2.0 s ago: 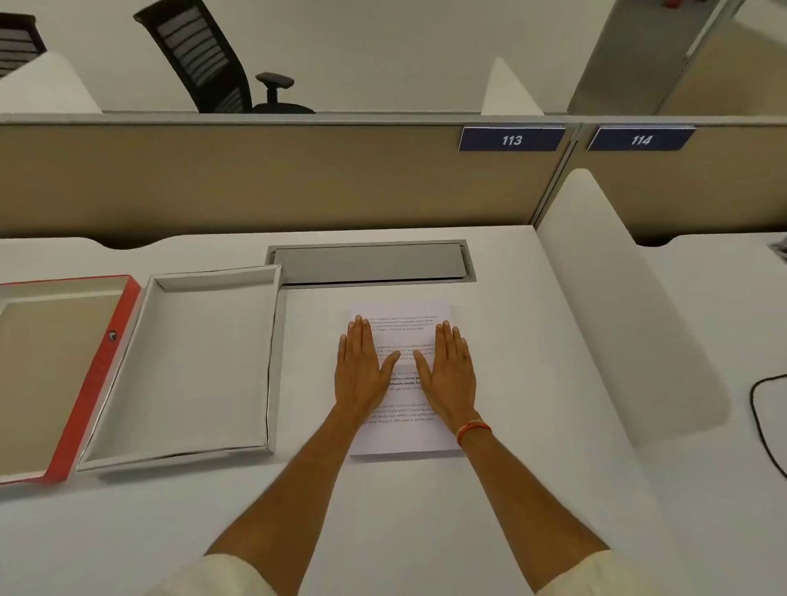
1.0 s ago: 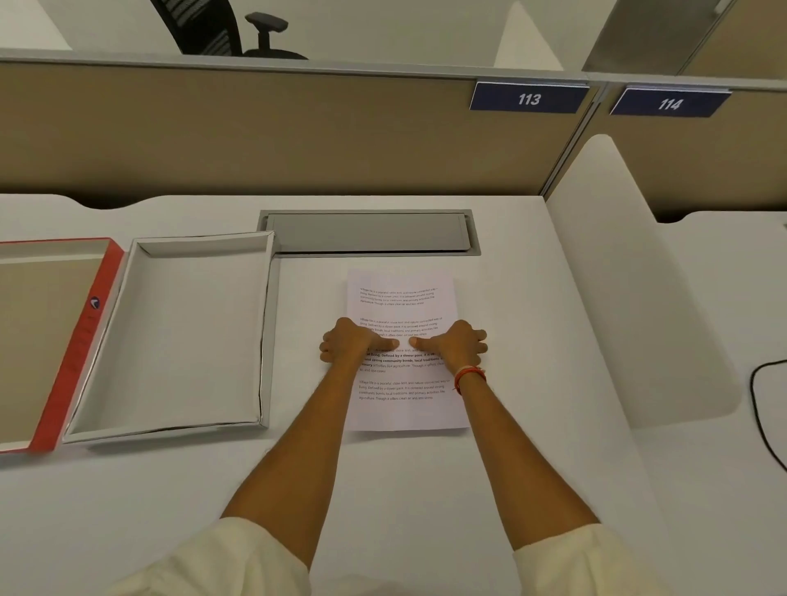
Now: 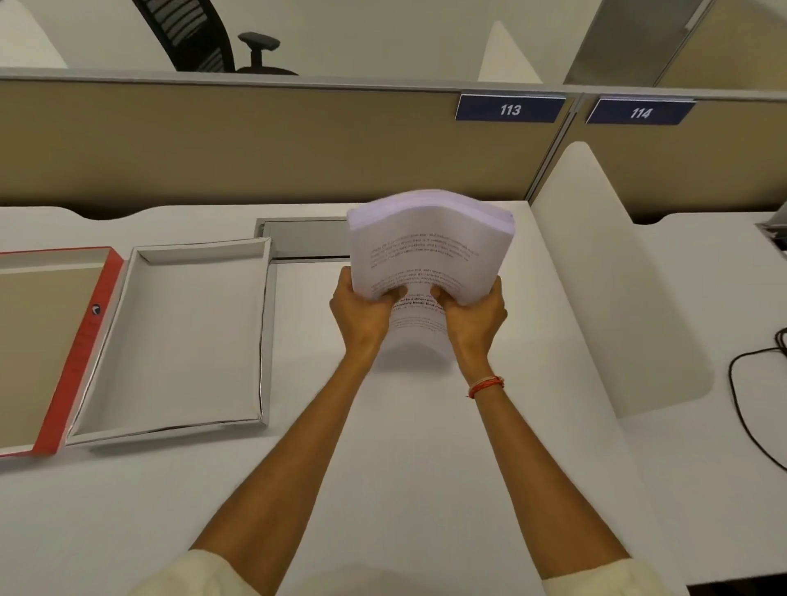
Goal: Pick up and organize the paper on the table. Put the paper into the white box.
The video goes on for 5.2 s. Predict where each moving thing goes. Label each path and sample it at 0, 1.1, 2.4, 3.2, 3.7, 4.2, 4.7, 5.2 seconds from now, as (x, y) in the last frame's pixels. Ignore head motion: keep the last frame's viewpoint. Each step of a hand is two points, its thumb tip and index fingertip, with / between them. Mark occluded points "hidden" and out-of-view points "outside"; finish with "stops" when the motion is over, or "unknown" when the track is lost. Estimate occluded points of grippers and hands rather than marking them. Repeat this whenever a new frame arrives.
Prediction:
stack of printed paper: (419, 285) (419, 301) (409, 291) (298, 318) (194, 330) (164, 332) (168, 329) (171, 321)
left hand: (406, 283)/(370, 264) (405, 303)/(355, 274) (393, 277)/(363, 271) (290, 300)/(263, 294) (189, 314)/(165, 308) (160, 323)/(141, 314) (163, 319)/(148, 312) (165, 314)/(149, 308)
right hand: (429, 287)/(469, 273) (427, 306)/(482, 280) (422, 280)/(464, 274) (315, 303)/(356, 290) (211, 313)/(257, 297) (187, 319)/(227, 303) (195, 313)/(221, 304) (199, 308)/(227, 298)

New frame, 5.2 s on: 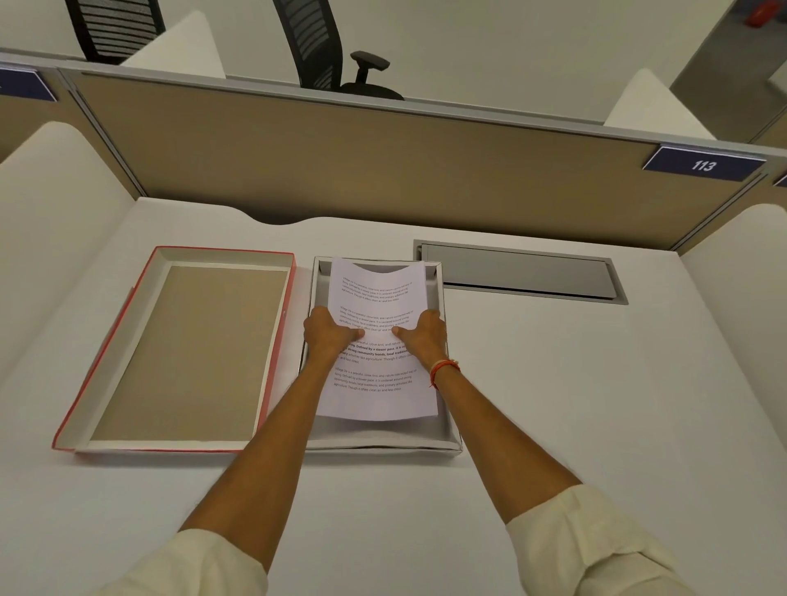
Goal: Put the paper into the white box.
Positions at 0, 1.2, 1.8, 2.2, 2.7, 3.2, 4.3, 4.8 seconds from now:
left hand: (363, 330)/(343, 321) (366, 338)/(341, 329) (358, 338)/(330, 340) (360, 341)/(333, 335) (370, 348)/(345, 336) (398, 392)/(388, 383) (392, 413)/(388, 405) (388, 404)/(391, 402)
right hand: (394, 328)/(415, 320) (400, 343)/(419, 331) (407, 346)/(426, 342) (405, 347)/(422, 341) (407, 329)/(422, 320) (400, 271)/(393, 267) (390, 272)/(379, 280) (394, 270)/(383, 275)

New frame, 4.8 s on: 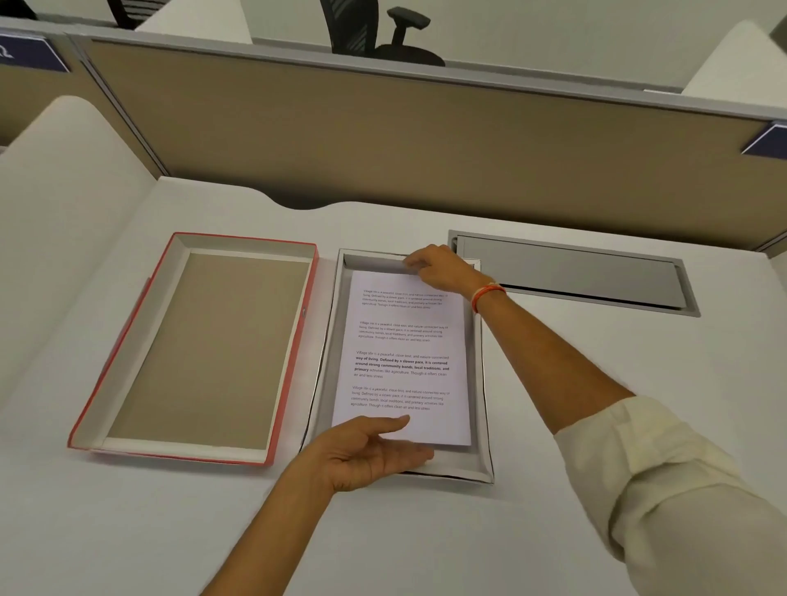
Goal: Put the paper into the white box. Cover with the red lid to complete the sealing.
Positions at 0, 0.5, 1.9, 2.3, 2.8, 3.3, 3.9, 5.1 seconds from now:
red box lid: (209, 342) (209, 342) (221, 331) (243, 328) (354, 322) (405, 353) (405, 352) (403, 360)
left hand: (412, 432)/(415, 424) (196, 355)/(182, 334) (91, 366)/(87, 366) (169, 326)/(176, 318) (261, 336)/(293, 338) (321, 348)/(314, 324) (328, 348)/(315, 321) (387, 358)/(364, 317)
right hand: (425, 269)/(413, 273) (304, 350)/(324, 316) (121, 290)/(139, 290) (233, 279)/(251, 273) (450, 306)/(428, 304) (490, 354)/(497, 338) (485, 359)/(488, 344) (430, 360)/(461, 325)

